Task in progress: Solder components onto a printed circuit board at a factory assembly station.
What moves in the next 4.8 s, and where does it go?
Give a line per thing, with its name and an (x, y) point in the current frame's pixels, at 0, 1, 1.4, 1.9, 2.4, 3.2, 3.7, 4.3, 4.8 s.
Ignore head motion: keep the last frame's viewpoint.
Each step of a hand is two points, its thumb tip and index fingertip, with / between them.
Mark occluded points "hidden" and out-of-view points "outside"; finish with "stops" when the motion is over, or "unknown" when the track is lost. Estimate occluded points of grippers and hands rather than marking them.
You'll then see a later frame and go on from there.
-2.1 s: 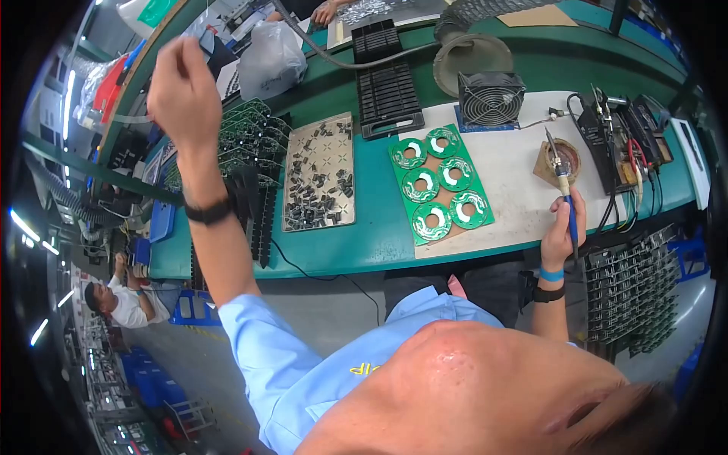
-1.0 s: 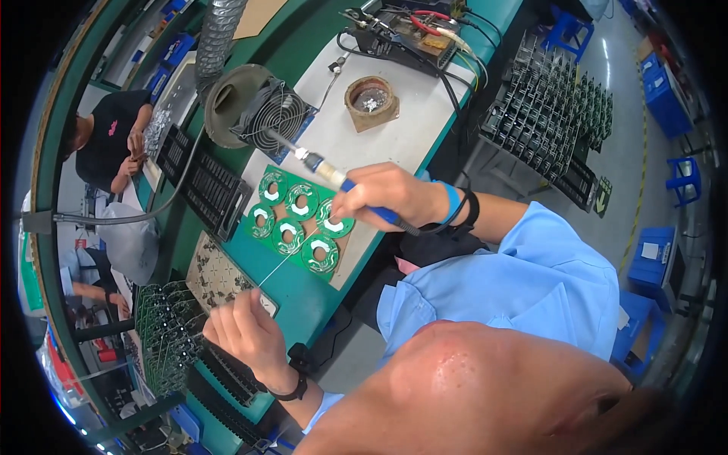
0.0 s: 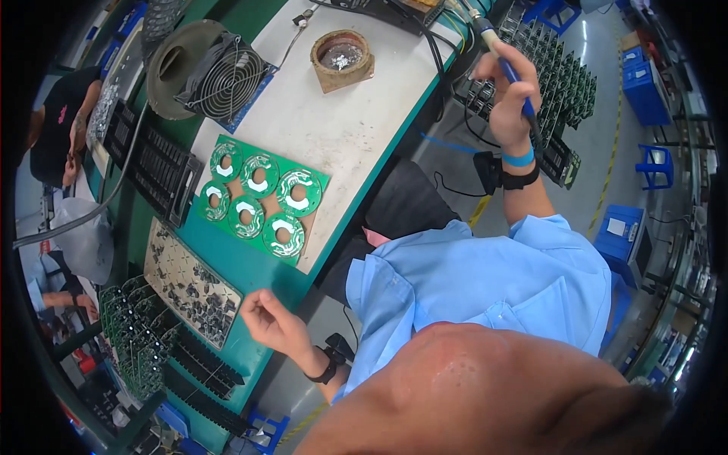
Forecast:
blue-handled soldering iron: (500, 57) (402, 53) (393, 52) (391, 50) (391, 49) (391, 90) (398, 79) (377, 86) (374, 89)
left hand: (263, 289)/(263, 288) (269, 270)/(267, 272) (269, 272)/(268, 274) (271, 271)/(270, 274) (271, 270)/(269, 273) (271, 268)/(271, 270) (267, 267)/(266, 269) (257, 270)/(257, 273) (254, 271)/(252, 272)
right hand: (522, 89)/(493, 42) (385, 49)/(380, 45) (375, 50)/(372, 47) (375, 50)/(370, 47) (375, 48)/(372, 44) (381, 97)/(375, 78) (385, 84)/(381, 66) (365, 90)/(363, 70) (360, 94)/(359, 76)

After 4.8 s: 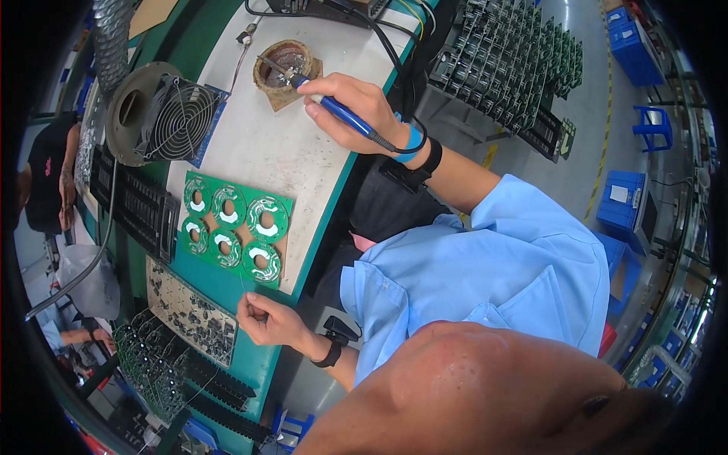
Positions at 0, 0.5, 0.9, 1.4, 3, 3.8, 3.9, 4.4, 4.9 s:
blue-handled soldering iron: (324, 100) (324, 104) (324, 104) (324, 101) (309, 207) (310, 205) (309, 205) (313, 205) (317, 205)
thin silver solder wire: (233, 332) (237, 336) (237, 335) (237, 334) (251, 328) stops
right hand: (311, 108)/(304, 90) (311, 109)/(304, 94) (313, 109)/(303, 94) (313, 108)/(303, 93) (313, 199)/(301, 201) stops

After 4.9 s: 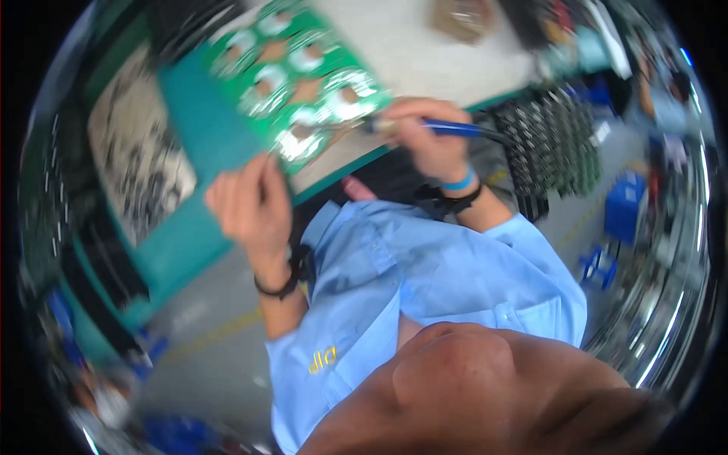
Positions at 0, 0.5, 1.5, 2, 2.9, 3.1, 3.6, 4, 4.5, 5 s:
blue-handled soldering iron: (409, 125) (501, 66) (504, 110) (512, 109) (542, 100) (527, 104) (519, 91) (437, 168) (415, 181) (404, 178)
thin silver solder wire: (210, 205) (199, 205) (198, 203) (198, 203) (199, 203) (199, 204) (213, 207) (225, 190) (221, 169) (222, 165)
left hand: (268, 156)/(265, 154) (254, 162)/(251, 160) (256, 160)/(253, 160) unknown
right hand: (394, 121)/(381, 115) (484, 64)/(492, 49) (493, 103)/(498, 91) (504, 107)/(510, 96) (556, 104)/(540, 93) (536, 99)/(521, 88) (510, 84)/(514, 68) (456, 183)/(439, 153) (417, 192)/(408, 178) (405, 188)/(397, 170)

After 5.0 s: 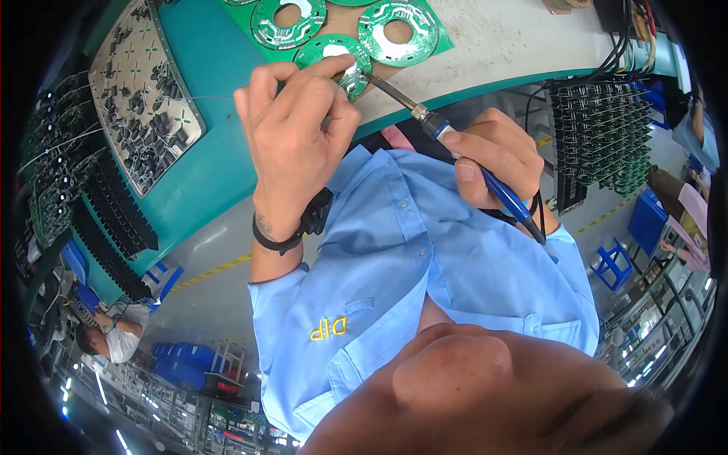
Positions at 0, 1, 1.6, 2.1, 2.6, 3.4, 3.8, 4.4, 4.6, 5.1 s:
blue-handled soldering iron: (455, 143) hidden (471, 129) (474, 107) (475, 106) (475, 101) (475, 101) (475, 110) (484, 113) (603, 58)

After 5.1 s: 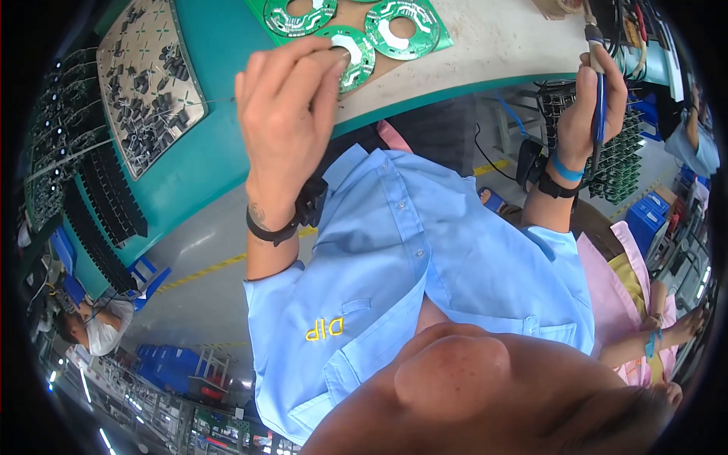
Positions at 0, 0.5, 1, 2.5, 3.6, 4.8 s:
blue-handled soldering iron: (596, 63) (486, 123) (469, 118) (482, 114) (456, 128) (459, 125)
thin silver solder wire: (231, 99) (237, 82) (242, 68) (229, 72) (239, 37) (241, 51)
left hand: (338, 69)/(336, 65) (335, 60)/(332, 55) (347, 65)/(350, 58) (335, 59)/(336, 52) (342, 56)/(348, 45) (345, 60)/(346, 46)
right hand: (580, 66)/(588, 46) (493, 136)/(487, 104) (474, 126)/(467, 104) (478, 125)/(475, 107) (457, 139)/(445, 129) (460, 139)/(451, 127)

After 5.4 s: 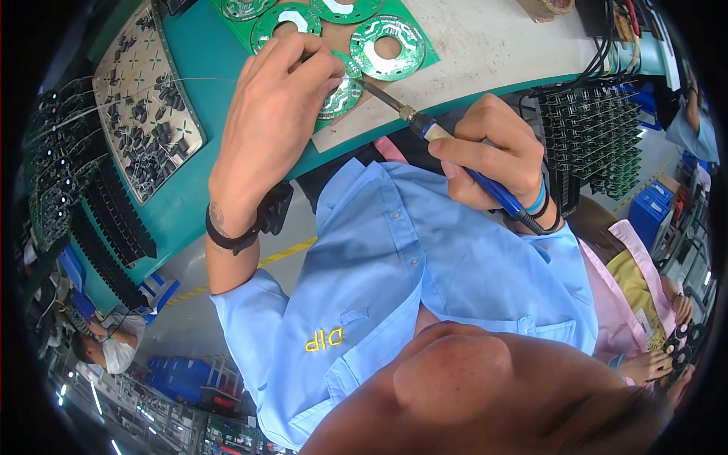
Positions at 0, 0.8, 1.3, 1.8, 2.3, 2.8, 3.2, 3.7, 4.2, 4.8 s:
blue-handled soldering iron: (444, 141) (562, 52) (535, 3) (537, 13) (534, 5) (535, 40) (523, 125) (479, 111) (478, 108) (498, 115)
thin silver solder wire: (231, 80) (207, 130) (519, 126) (597, 221) (566, 208) (186, 60) (217, 55) (230, 56) (235, 54) (235, 47)
left hand: (333, 84)/(333, 71) (288, 92)/(274, 89) (440, 170)/(482, 183) (552, 213)/(570, 232) (537, 229)/(554, 215) (295, 23)/(284, 15) (331, 54)/(324, 43) (336, 69)/(335, 59) (342, 66)/(341, 56) (340, 57)/(341, 47)
right hand: (447, 153)/(433, 146) (550, 45)/(555, 28) (498, 16)/outside (523, 6)/outside (532, 21)/(531, 3) (539, 48)/(533, 15) (529, 140)/(519, 101) (484, 120)/(474, 93) (484, 116)/(472, 89) (497, 125)/(492, 100)

